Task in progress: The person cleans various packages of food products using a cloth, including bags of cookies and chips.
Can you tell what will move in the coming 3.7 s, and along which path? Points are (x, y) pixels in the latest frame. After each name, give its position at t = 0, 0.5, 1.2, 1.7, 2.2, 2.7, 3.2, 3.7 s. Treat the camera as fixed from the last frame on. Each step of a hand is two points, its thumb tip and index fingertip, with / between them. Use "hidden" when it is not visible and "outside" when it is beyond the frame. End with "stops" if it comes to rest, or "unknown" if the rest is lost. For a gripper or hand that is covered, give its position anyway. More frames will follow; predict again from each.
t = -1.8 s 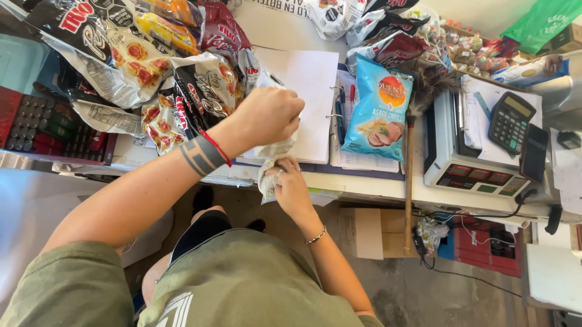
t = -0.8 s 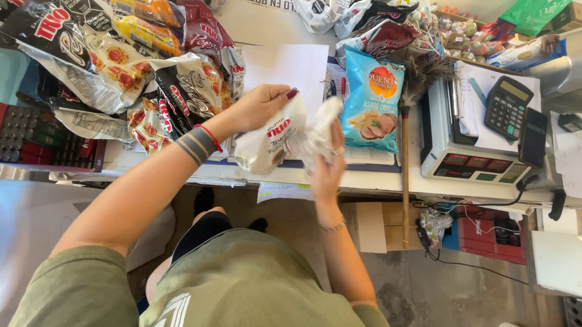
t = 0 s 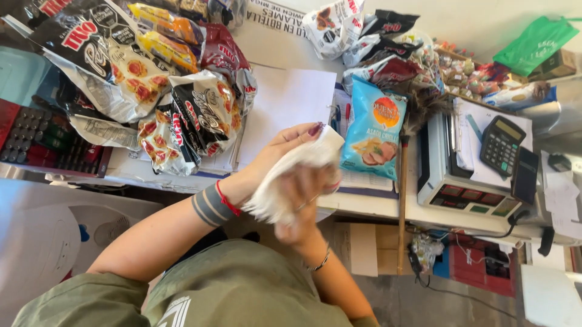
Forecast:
white knitted cleaning cloth: (286, 182) (348, 186) (264, 234) (345, 203) (349, 159) (252, 245) (268, 219) (356, 148)
white Trio Tartelette cookie bag: (318, 150) (294, 165) (302, 166) (282, 159) (283, 182) (317, 183) (317, 168) (271, 164)
left hand: (316, 131)/(327, 132) (271, 106)/(305, 117) (288, 112)/(343, 142) (261, 100)/(294, 100) (279, 130)/(298, 139) (332, 154)/(322, 183) (323, 142)/(333, 152) (302, 129)/(304, 136)
right hand: (281, 218)/(281, 178) (348, 185)/(341, 177) (272, 230)/(267, 225) (362, 252)/(362, 188) (327, 168)/(315, 177) (256, 259)/(240, 238) (270, 230)/(261, 211) (372, 157)/(364, 142)

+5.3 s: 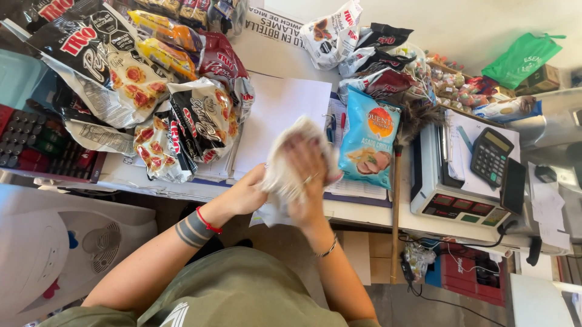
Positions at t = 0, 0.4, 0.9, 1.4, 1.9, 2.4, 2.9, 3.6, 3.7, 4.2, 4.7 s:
white knitted cleaning cloth: (293, 162) (311, 162) (268, 205) (368, 169) (259, 204) (290, 217) (298, 221) (268, 175) (276, 183) (292, 161) (307, 165)
white Trio Tartelette cookie bag: (277, 186) (278, 173) (305, 165) (308, 161) (294, 133) (274, 160) (274, 160) (258, 144) (266, 155) (267, 150) (271, 156)
left hand: (280, 183)/(294, 167) (285, 159)/(294, 157) (289, 142)/(296, 140) (295, 123)/(318, 120) (274, 108)/(293, 73) (275, 180)/(295, 121) (255, 186)/(259, 170) (286, 138)/(282, 139) (287, 139)/(281, 139) (294, 133)/(291, 129) (308, 131)/(302, 127)
right hand: (287, 187)/(282, 150) (302, 177)/(310, 146) (251, 220)/(253, 202) (340, 190)/(357, 183) (287, 170)/(266, 158) (308, 203)/(290, 201) (324, 218)/(309, 209) (274, 200)/(272, 175) (284, 211)/(282, 187) (281, 182)/(284, 158) (307, 179)/(305, 168)

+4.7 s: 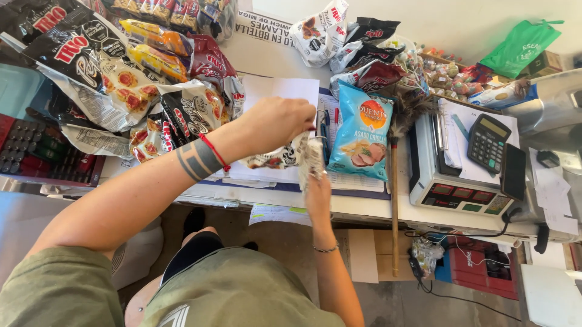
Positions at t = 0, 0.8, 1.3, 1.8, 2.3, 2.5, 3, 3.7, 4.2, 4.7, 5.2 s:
white knitted cleaning cloth: (310, 162) (303, 168) (307, 162) (275, 188) (321, 215) (328, 226) (347, 247) (326, 220) (325, 229) (324, 226) (295, 197)
white Trio Tartelette cookie bag: (273, 153) (269, 158) (282, 153) (314, 156) (284, 93) (297, 33) (321, 25) (299, 20) stops
dark red Trio Pepas cookie bag: (212, 65) (212, 65) (212, 65) (212, 65) (212, 65) (212, 65) (212, 65) (237, 54) (282, 19) (283, 142) (278, 142)
left hand: (308, 126)/(303, 124) (278, 127)/(282, 141) (278, 123)/(282, 136) (295, 138)/(298, 147) (255, 58)/(266, 77) (261, 7)/(266, 24) outside/(313, 6) (216, 48)/(231, 59) (260, 5)/(243, 9) (293, 107)/(281, 118) (296, 112)/(297, 110)
right hand: (311, 176)/(308, 165) (302, 179)/(311, 160) (295, 183)/(307, 152) (256, 224)/(246, 187) (323, 226)/(319, 207) (350, 234)/(344, 221) (367, 258)/(363, 261) (349, 227)/(343, 219) (347, 235)/(343, 226) (343, 222)/(334, 211) (301, 179)/(307, 169)

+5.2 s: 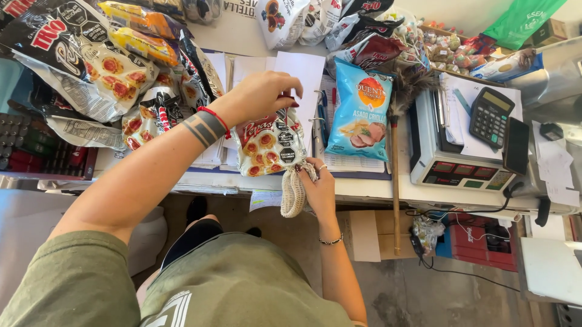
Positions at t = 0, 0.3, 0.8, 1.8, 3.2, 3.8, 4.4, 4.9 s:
white knitted cleaning cloth: (294, 189) (282, 190) (274, 194) (263, 213) (271, 189) (269, 190) (264, 199) (270, 183)
dark red Trio Pepas cookie bag: (270, 141) (266, 139) (268, 129) (245, 120) (277, 127) (284, 123) (286, 123) (290, 120)
left hand: (291, 102)/(292, 100) (285, 96)/(285, 97) (283, 77)/(284, 85) (213, 131)/(218, 99) (287, 84)/(285, 87) (294, 82)/(294, 85) (297, 78)/(297, 83) (301, 87)/(300, 92)
right hand: (300, 171)/(305, 160) (289, 178)/(297, 165) (287, 182)/(282, 179) (265, 190)/(264, 183) (276, 171)/(284, 162) (285, 159)/(276, 164) (284, 165)/(271, 164) (294, 153)/(285, 164)

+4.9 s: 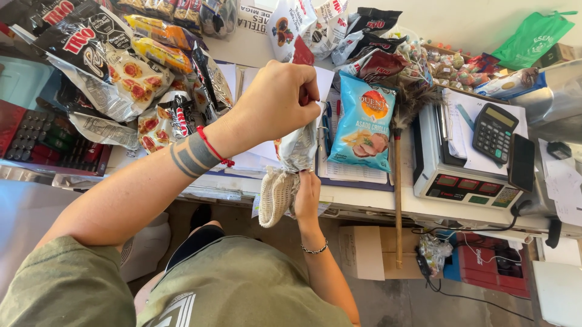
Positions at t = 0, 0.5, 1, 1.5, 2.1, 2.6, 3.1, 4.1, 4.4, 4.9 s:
white knitted cleaning cloth: (276, 195) (286, 189) (309, 147) (313, 214) (383, 177) (320, 158) (406, 173) (300, 123) (296, 158) (255, 157)
dark red Trio Pepas cookie bag: (298, 134) (289, 130) (282, 127) (280, 117) (291, 168) (275, 207) (281, 171) (276, 186) (264, 162) (274, 150)
left hand: (310, 103)/(309, 108) (292, 98)/(298, 102) (288, 107)/(292, 107) (268, 117)/(278, 90) (261, 148)/(277, 158) (276, 183)/(283, 193) (257, 142)/(270, 158) (253, 164)/(265, 177) (244, 142)/(259, 159) (244, 142)/(259, 147)
right hand: (300, 167)/(292, 177) (298, 171)/(295, 171) (306, 143)/(327, 139) (330, 188)/(328, 181) (382, 189)/(388, 185) (289, 177)/(286, 150) (415, 181)/(436, 182) (310, 138)/(303, 130) (300, 186)/(301, 163) (265, 179)/(254, 159)

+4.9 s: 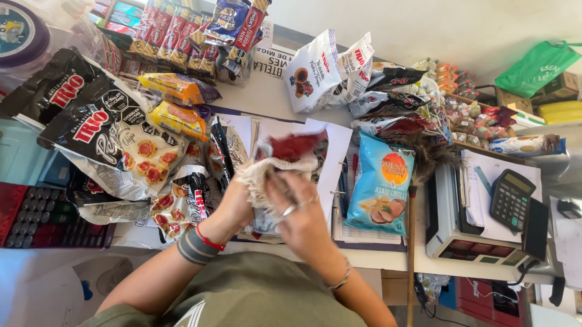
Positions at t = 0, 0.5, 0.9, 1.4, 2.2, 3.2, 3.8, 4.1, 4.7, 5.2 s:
white knitted cleaning cloth: (273, 180) (330, 186) (322, 175) (299, 190) (321, 216) (293, 176) (355, 168) (276, 189) (306, 213) (357, 178)
dark red Trio Pepas cookie bag: (289, 168) (274, 166) (284, 179) (270, 148) (271, 145) (289, 172) (292, 192) (301, 172) (275, 165) (268, 168)
left hand: (260, 160)/(274, 164) (232, 141)/(263, 136) (248, 151)/(270, 163) (222, 129)/(255, 130) (226, 137)/(254, 134) (257, 173)/(269, 177) (253, 167)/(273, 181) (258, 171)/(270, 182) (229, 143)/(259, 145) (222, 143)/(251, 144)
right hand: (282, 202)/(273, 183) (322, 206)/(327, 185) (309, 195)/(314, 178) (291, 232)/(301, 203) (341, 217)/(318, 203) (299, 183)/(290, 168) (361, 162)/(363, 147) (297, 207)/(282, 193) (302, 222)/(300, 212) (354, 186)/(370, 173)

